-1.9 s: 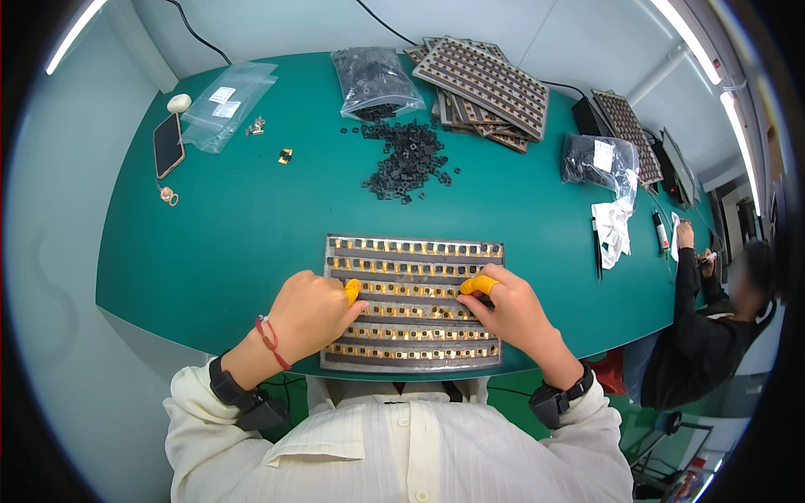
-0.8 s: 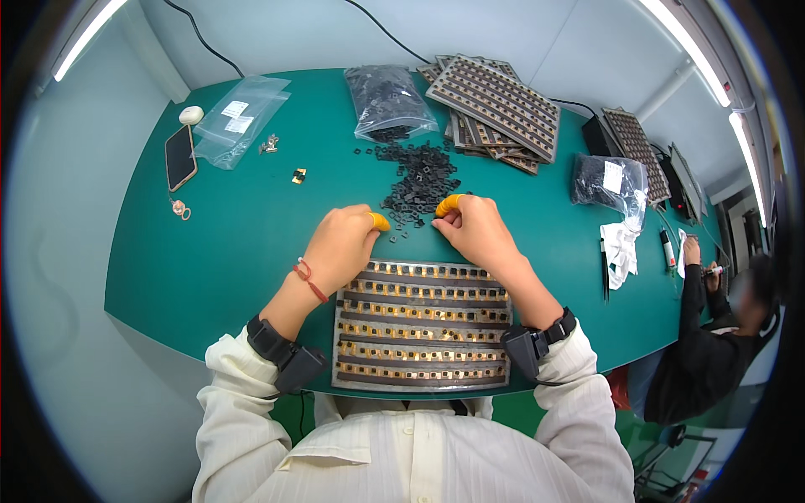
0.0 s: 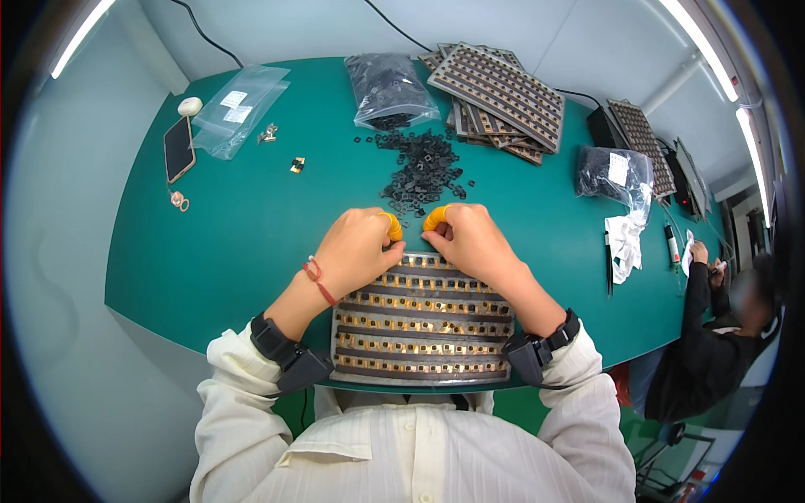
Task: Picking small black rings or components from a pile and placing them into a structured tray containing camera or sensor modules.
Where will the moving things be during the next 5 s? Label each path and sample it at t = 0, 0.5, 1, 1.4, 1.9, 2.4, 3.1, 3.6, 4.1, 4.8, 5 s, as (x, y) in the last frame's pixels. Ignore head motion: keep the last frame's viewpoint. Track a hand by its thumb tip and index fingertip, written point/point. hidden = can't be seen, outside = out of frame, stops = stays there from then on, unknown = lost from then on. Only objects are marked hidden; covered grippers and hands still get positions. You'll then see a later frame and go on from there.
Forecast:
small black square ring: (424, 233) (462, 268) (483, 305) (485, 311) hidden hidden hidden hidden hidden hidden hidden
small black square ring: (399, 243) (394, 300) (392, 308) hidden hidden hidden hidden hidden hidden hidden hidden
small black square ring: hidden hidden hidden hidden hidden (385, 229) (381, 225) (382, 224) (382, 260) hidden hidden
small black square ring: hidden hidden hidden hidden (436, 215) (431, 231) (429, 234) (451, 253) (461, 307) hidden hidden
left hand: (398, 245)/(389, 237) (395, 306)/(388, 300) (404, 325)/(369, 322) (394, 241)/(384, 226) (398, 237)/(393, 231) (376, 236)/(377, 224) (371, 217)/(368, 209) (378, 225)/(370, 219) (381, 263)/(376, 256) (396, 333)/(363, 332) (393, 304)/(361, 298)
right hand: (430, 234)/(435, 224) (468, 276)/(475, 267) (488, 312)/(495, 305) (476, 326)/(502, 333) (440, 221)/(447, 211) (440, 231)/(444, 227) (434, 235)/(440, 228) (456, 259)/(461, 252) (465, 312)/(475, 308) (453, 322)/(475, 337) (456, 319)/(477, 333)

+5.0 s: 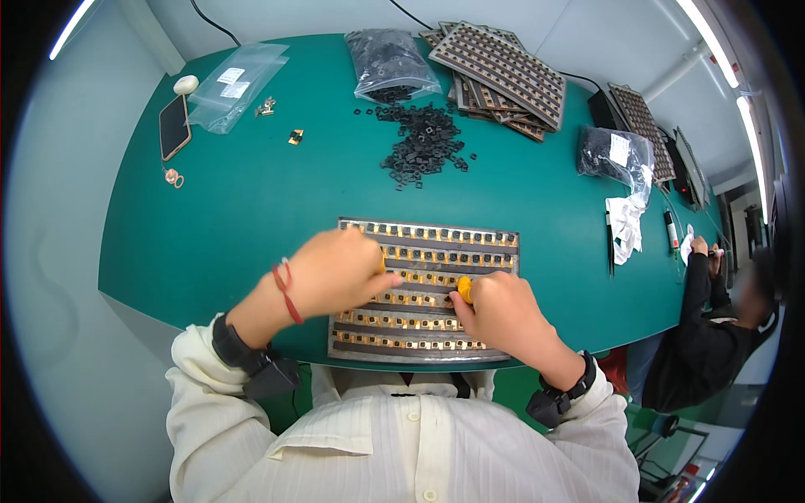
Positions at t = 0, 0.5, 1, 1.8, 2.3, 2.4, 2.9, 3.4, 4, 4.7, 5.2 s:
small black square ring: hidden (441, 204) (429, 205) (431, 208) (452, 282) (449, 280) (448, 283) hidden hidden hidden hidden
small black square ring: hidden (396, 197) (371, 204) (398, 269) hidden hidden hidden hidden hidden hidden hidden
small black square ring: hidden hidden hidden hidden hidden hidden hidden (417, 185) (418, 200) (426, 208) (436, 280)
small black square ring: hidden hidden hidden hidden hidden hidden hidden (391, 202) (377, 206) (417, 273) hidden
left hand: (391, 279)/(358, 274) (393, 200)/(385, 193) (370, 205)/(362, 199) (393, 271)/(389, 264) (407, 301)/(386, 302) (409, 306)/(382, 308) (403, 198)/(391, 187) (391, 205)/(385, 199) (376, 208)/(369, 203) (416, 277)/(410, 271) (420, 311)/(396, 305)
right hand: (456, 295)/(478, 310) (445, 208)/(452, 199) (433, 196)/(438, 192) (437, 213)/(439, 204) (458, 290)/(467, 280) (452, 288)/(461, 280) (445, 298)/(474, 305) (425, 190)/(428, 179) (433, 199)/(431, 187) (429, 215)/(437, 203) (442, 285)/(454, 281)

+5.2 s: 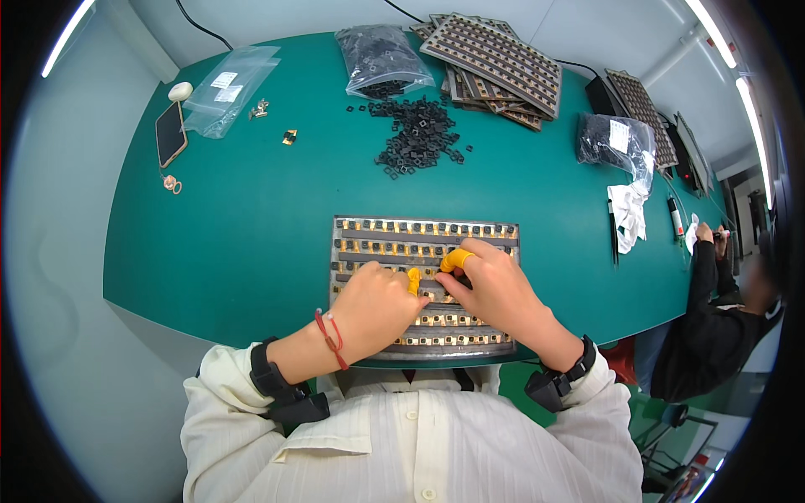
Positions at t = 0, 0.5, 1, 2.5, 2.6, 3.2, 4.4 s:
small black square ring: hidden hidden (436, 189) (427, 193) (427, 193) (479, 253) hidden
small black square ring: hidden hidden (404, 199) (386, 204) (390, 210) (430, 280) hidden
left hand: (422, 306)/(398, 301) (388, 195)/(373, 183) (402, 201)/(400, 191) (383, 205)/(377, 199) (389, 212)/(383, 205) (433, 289)/(417, 281) (386, 162)/(380, 166)
right hand: (444, 280)/(456, 275) (413, 309)/(450, 313) (439, 195)/(448, 189) (432, 197)/(437, 190) (431, 197)/(436, 190) (485, 257)/(489, 249) (499, 316)/(522, 319)

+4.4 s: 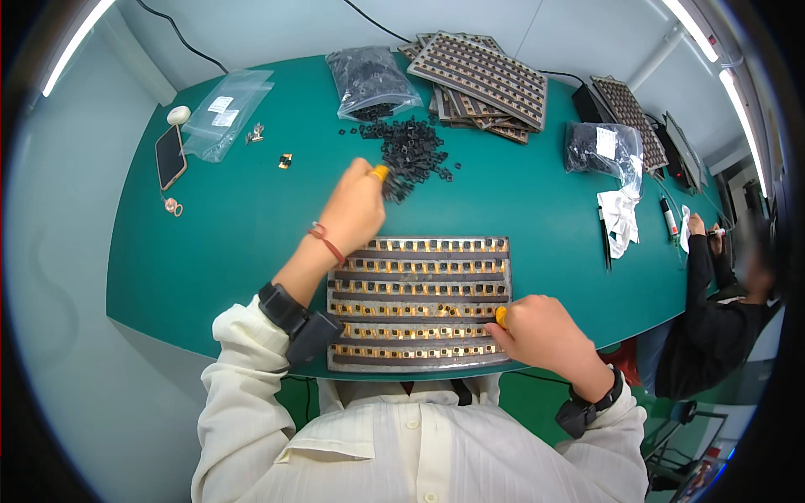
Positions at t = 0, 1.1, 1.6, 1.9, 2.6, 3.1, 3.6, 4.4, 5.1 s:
small black square ring: hidden (431, 224) (437, 219) (444, 218) (494, 305) (486, 311) (490, 315) hidden hidden
small black square ring: hidden (371, 216) (368, 226) (338, 291) (332, 315) (334, 310) (337, 308) hidden hidden
left hand: (378, 183)/(372, 186) (372, 218)/(362, 211) (366, 229)/(359, 222) (337, 295)/(332, 284) (347, 336)/(319, 339) (343, 329)/(311, 334) (330, 326)/(317, 324) (336, 308)/(318, 302) (391, 224)/(380, 218)
right hand: (494, 326)/(517, 328) (435, 227)/(443, 224) (442, 220)/(448, 212) (446, 221)/(450, 214) (500, 311)/(503, 299) (490, 321)/(495, 313) (493, 325)/(519, 330) (491, 326)/(510, 329) (428, 227)/(433, 217)

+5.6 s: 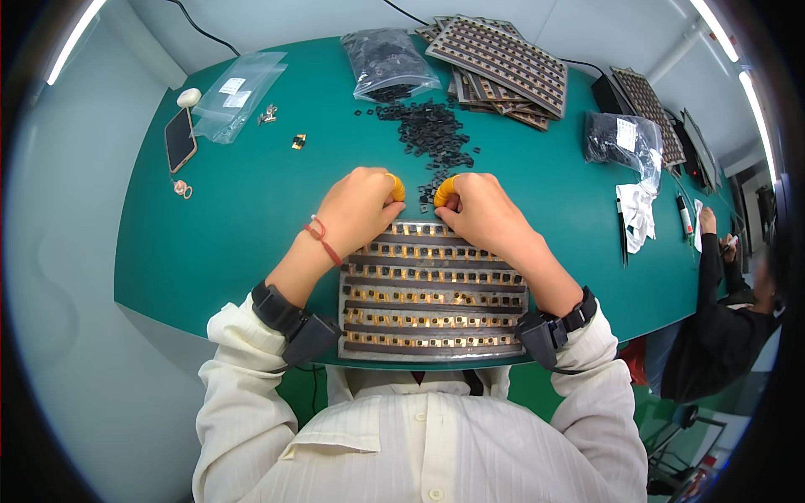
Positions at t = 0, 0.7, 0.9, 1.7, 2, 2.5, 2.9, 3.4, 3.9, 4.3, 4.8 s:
small black square ring: (436, 209) (510, 293) (503, 301) (496, 300) hidden hidden hidden hidden hidden hidden hidden
small black square ring: (401, 202) (363, 291) (361, 294) hidden hidden hidden hidden hidden hidden hidden hidden
small black square ring: hidden hidden hidden hidden hidden (458, 204) (446, 206) (441, 202) (494, 296) (487, 298) hidden
small black square ring: hidden hidden hidden hidden hidden (419, 204) (398, 196) (377, 278) (374, 302) hidden hidden
left hand: (399, 205)/(393, 195) (361, 297)/(356, 288) (360, 301)/(349, 297) (381, 325)/(344, 328) (397, 257)/(371, 252) (416, 205)/(402, 198) (398, 198)/(389, 191) (375, 279)/(371, 270) (380, 315)/(358, 312) (385, 309)/(351, 302) (426, 202)/(419, 189)
right hand: (443, 210)/(445, 203) (515, 298)/(516, 286) (510, 307)/(511, 296) (487, 317)/(514, 330) (495, 308)/(518, 312) (465, 208)/(466, 196) (453, 207)/(452, 199) (448, 207)/(452, 199) (500, 300)/(505, 291) (483, 316)/(497, 313) (482, 259)/(490, 250)

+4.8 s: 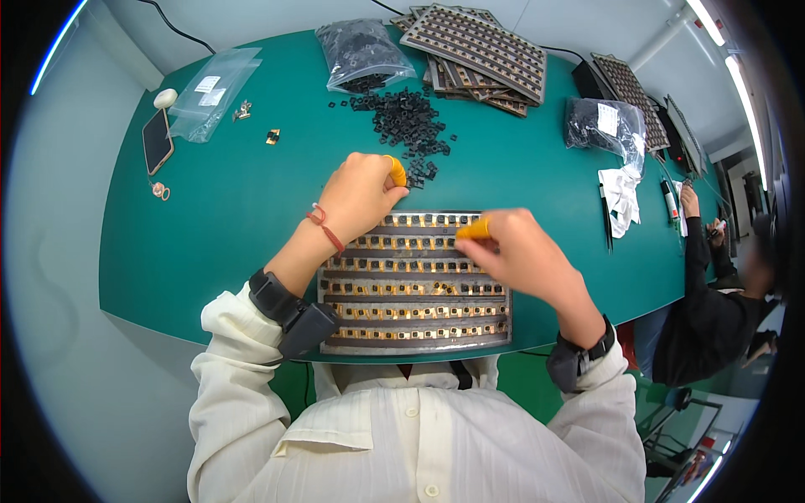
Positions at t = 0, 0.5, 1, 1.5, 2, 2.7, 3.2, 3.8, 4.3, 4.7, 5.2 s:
small black square ring: (402, 187) (373, 191) (375, 189) (363, 276) (368, 293) hidden hidden hidden hidden hidden hidden
small black square ring: hidden (406, 192) (418, 196) (419, 195) (466, 287) (453, 289) (453, 289) hidden hidden hidden hidden
small black square ring: hidden hidden hidden hidden hidden hidden hidden (411, 194) (428, 203) (425, 197) (414, 199)
left hand: (402, 193)/(394, 180) (361, 182)/(355, 173) (375, 192)/(366, 186) (360, 280)/(354, 273) (371, 307)/(352, 301) (374, 310)/(343, 307) (388, 192)/(382, 177) (363, 186)/(365, 176) (385, 191)/(374, 187) stops
right hand: (461, 249)/(469, 239) (410, 196)/(420, 189) (434, 190)/(437, 182) (424, 199)/(430, 192) (473, 293)/(480, 282) (456, 297)/(468, 296) (455, 306)/(478, 308) (415, 198)/(424, 183) (434, 195)/(442, 186) (431, 196)/(437, 189) (419, 199)/(424, 189)

